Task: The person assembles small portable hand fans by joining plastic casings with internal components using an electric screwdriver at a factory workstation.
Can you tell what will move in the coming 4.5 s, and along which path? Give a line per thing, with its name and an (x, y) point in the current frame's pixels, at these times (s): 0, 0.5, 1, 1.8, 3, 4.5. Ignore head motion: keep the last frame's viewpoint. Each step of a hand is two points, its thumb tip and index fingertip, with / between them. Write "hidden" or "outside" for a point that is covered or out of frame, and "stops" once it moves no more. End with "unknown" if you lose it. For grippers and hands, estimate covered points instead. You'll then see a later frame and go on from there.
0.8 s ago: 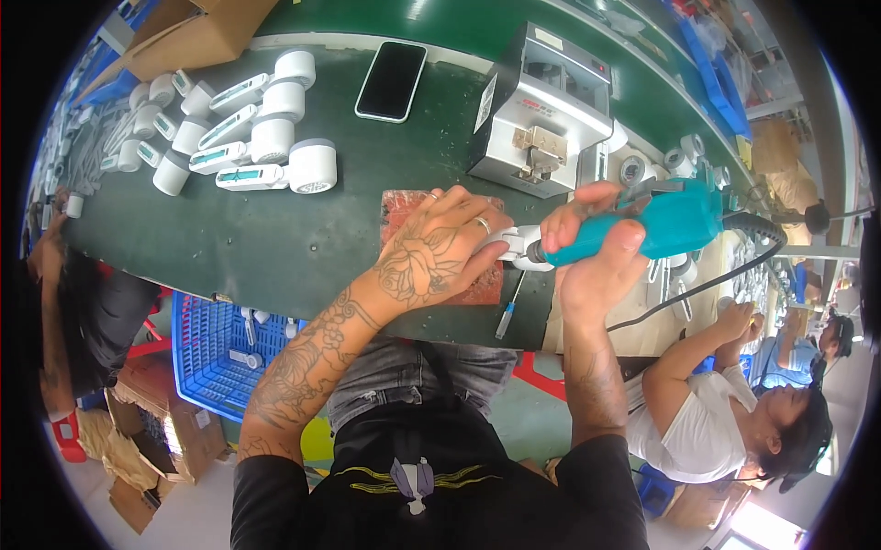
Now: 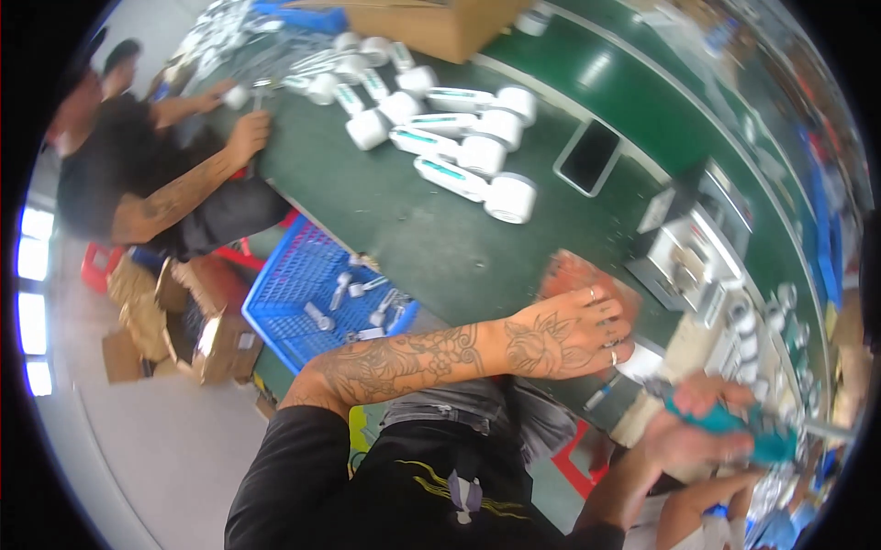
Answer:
teal electric screwdriver: (727, 423) (698, 446) (686, 479) (726, 420) (738, 304) (732, 340)
white hand fan: (635, 360) (296, 161) (313, 159) stops
white hand fan: hidden (733, 274) (717, 238) (657, 350) (650, 329) (639, 322)
left hand: (589, 354)/(615, 339) (313, 154)/(326, 127) (724, 279)/(720, 274) (622, 334)/(639, 318) (623, 320)/(631, 307) (623, 325)/(632, 307)
right hand: (742, 448)/(724, 389) (699, 469)/(677, 412) (678, 505)/(667, 442) (735, 438)/(708, 378) (736, 295)/(703, 273) (733, 340)/(701, 303)

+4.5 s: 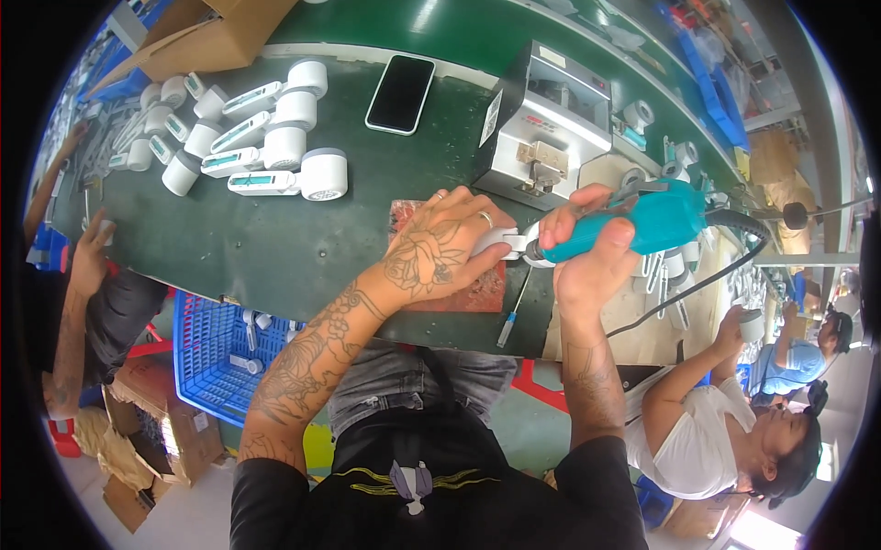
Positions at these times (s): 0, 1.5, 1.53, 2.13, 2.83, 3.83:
teal electric screwdriver: (626, 227) (636, 396) (636, 397) (644, 370) (649, 151) (610, 190)
white hand fan: (511, 243) (115, 233) (115, 233) (115, 233) (115, 233) hidden
white hand fan: hidden (621, 266) (621, 266) (606, 277) (523, 258) (513, 249)
left hand: (500, 250)/(504, 228) (579, 274)/(566, 247) (592, 280)/(575, 254) (571, 286)/(568, 257) (503, 264)/(504, 234) (505, 267)/(495, 229)
right hand: (624, 227)/(574, 197) (630, 428)/(592, 359) (630, 430)/(591, 361) (640, 393)/(603, 337) (644, 132)/(601, 119) (600, 190)/(558, 185)

